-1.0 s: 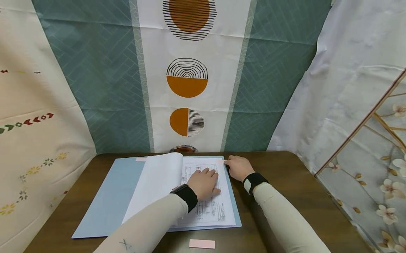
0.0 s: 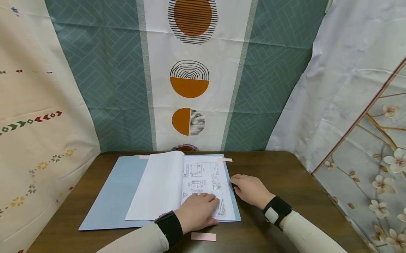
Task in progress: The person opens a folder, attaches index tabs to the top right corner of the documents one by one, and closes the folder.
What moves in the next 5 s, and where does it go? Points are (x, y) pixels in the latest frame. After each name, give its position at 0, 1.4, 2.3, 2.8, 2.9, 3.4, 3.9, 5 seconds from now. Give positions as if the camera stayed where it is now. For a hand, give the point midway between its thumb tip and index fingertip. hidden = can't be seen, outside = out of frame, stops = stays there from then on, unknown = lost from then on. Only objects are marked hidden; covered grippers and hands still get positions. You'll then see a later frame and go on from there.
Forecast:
white technical drawing page: (206, 186) (208, 185) (207, 185) (206, 182) (206, 180) (197, 179) (184, 179) (165, 184)
left hand: (217, 214) (215, 213) (215, 208) (205, 201) (200, 199) (183, 198) (167, 199) (154, 203)
right hand: (231, 186) (234, 215) stops

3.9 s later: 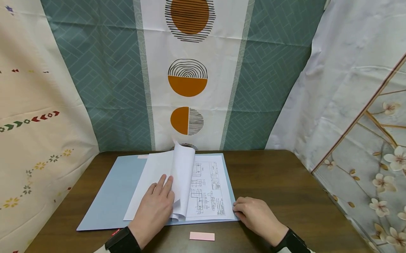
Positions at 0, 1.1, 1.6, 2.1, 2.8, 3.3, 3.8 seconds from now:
white technical drawing page: (182, 178) (163, 183) (159, 182) (158, 184) (158, 180) (158, 183) (158, 183)
left hand: (165, 199) (152, 202) (156, 204) (154, 206) (161, 199) (186, 210) (197, 238)

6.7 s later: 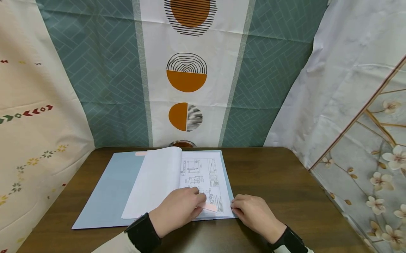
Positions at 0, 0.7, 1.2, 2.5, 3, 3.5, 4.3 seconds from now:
pad of pink index tabs: (209, 207) (211, 188) (209, 188) (209, 190) (209, 190) (210, 192) (210, 196)
left hand: (200, 208) (203, 191) (202, 193) (204, 194) (204, 194) (205, 194) (205, 198)
right hand: (230, 210) (230, 209) (216, 193) (212, 192) stops

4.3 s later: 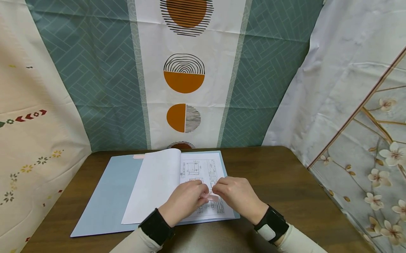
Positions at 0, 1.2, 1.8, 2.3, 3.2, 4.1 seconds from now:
pad of pink index tabs: (211, 197) (208, 203) (205, 207) (209, 222) (209, 232) (206, 233)
single pink index tab: (211, 192) (213, 190) (218, 188) (219, 191) (220, 192) (220, 186)
left hand: (206, 200) (205, 202) (199, 209) (201, 225) (204, 236) (202, 212)
right hand: (212, 194) (219, 190) (224, 190) stops

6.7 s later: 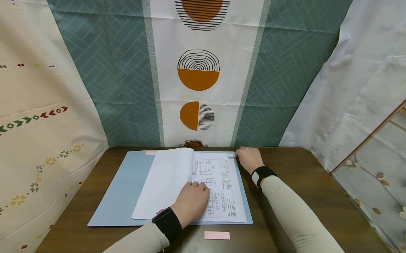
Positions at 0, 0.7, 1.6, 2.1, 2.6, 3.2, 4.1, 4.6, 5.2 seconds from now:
left hand: (204, 197) (204, 197) (208, 189) (224, 172) (232, 168) (230, 164) (229, 163) (227, 171) (217, 191)

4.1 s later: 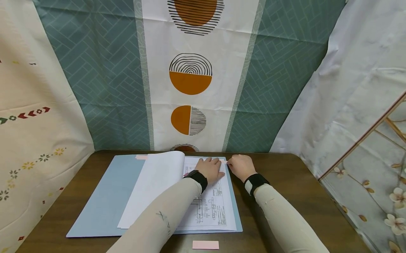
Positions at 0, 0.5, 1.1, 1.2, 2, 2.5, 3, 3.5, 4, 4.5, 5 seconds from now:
single pink index tab: (225, 162) (225, 162) (227, 163) (227, 163) (227, 163) (227, 163) (227, 163) (227, 163) (227, 163) (224, 153) (205, 157)
white technical drawing page: (208, 195) (208, 195) (208, 195) (208, 195) (208, 195) (208, 195) (208, 195) (205, 192) (205, 191) (205, 187) (195, 186)
left hand: (220, 168) (218, 176) (207, 197) (207, 198) (212, 217) (210, 224) (210, 226) (212, 222) (215, 209) (212, 197) (196, 198)
right hand: (227, 164) (227, 164) (228, 168) (228, 169) (227, 188) (228, 202) (231, 213) (233, 212) (234, 209) (236, 209) (230, 216)

